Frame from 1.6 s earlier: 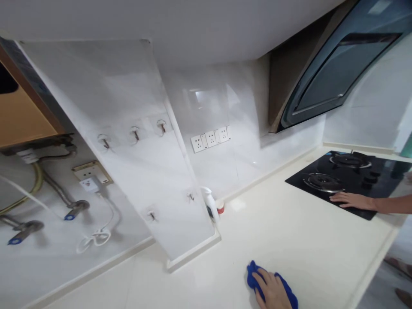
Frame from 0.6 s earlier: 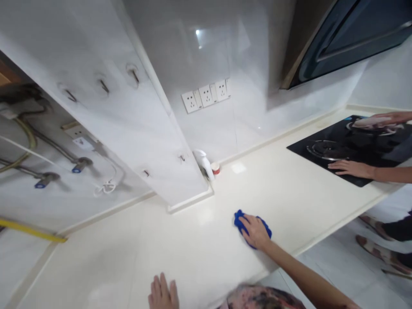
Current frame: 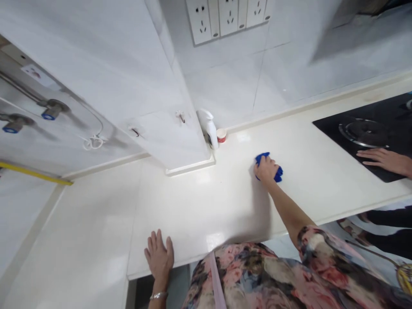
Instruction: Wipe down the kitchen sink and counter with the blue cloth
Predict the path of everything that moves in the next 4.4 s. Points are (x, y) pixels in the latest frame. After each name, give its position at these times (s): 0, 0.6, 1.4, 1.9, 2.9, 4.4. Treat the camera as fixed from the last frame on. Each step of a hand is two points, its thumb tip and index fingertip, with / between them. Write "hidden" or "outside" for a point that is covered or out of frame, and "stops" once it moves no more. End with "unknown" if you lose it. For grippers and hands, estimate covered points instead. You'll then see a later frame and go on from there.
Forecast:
blue cloth: (268, 168) (214, 200) (204, 222) (165, 245) (150, 205) (155, 231)
left hand: (167, 239)/(158, 232) (168, 239)/(160, 232) (138, 261)/(151, 248) (102, 278)/(118, 265) (122, 270)/(131, 265) (134, 237)/(141, 235)
right hand: (257, 164)/(261, 159) (213, 194)/(209, 191) (198, 225)/(199, 211) (164, 243)/(167, 233) (149, 216)/(147, 204) (164, 221)/(169, 219)

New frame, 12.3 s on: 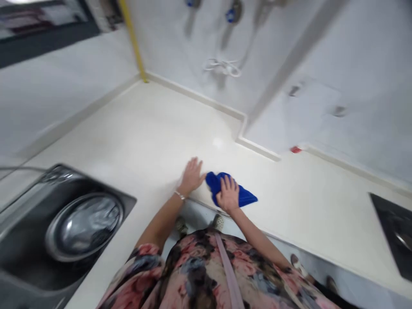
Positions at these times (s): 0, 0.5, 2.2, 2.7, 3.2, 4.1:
blue cloth: (229, 191) (224, 177) (228, 157) (221, 126) (166, 126) (151, 205)
left hand: (205, 174)/(200, 162) (173, 208)/(178, 194) unknown
right hand: (218, 193)/(220, 179) (218, 175)/(222, 164) (225, 159)/(231, 152) (219, 128)/(225, 122) (162, 130)/(160, 121) (159, 210)/(149, 204)

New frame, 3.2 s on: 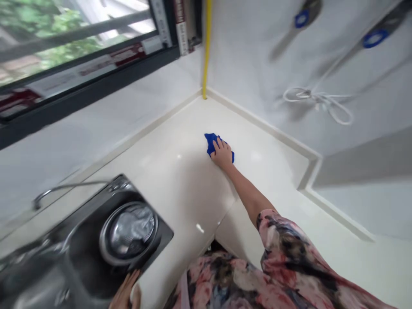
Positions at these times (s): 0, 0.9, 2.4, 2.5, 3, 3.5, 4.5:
blue cloth: (218, 148) (191, 239) outside outside (86, 291) (78, 275) (160, 248)
left hand: (137, 287)/(140, 271) (141, 293)/(142, 275) outside outside unknown
right hand: (214, 151)/(214, 140) (198, 249)/(189, 237) outside outside (91, 288)/(81, 285) (73, 290)/(67, 286) (165, 253)/(162, 246)

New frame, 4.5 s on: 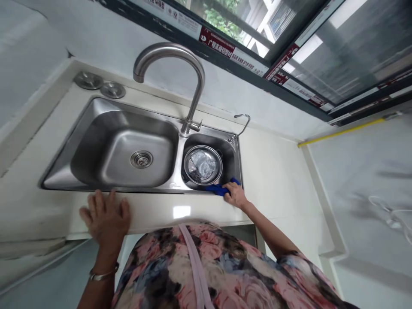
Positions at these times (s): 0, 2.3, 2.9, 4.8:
blue cloth: (223, 188) (224, 187) (196, 188) (243, 161)
right hand: (227, 194)/(222, 189) (207, 191)/(210, 191) (197, 190)/(200, 192) (241, 159)/(245, 154)

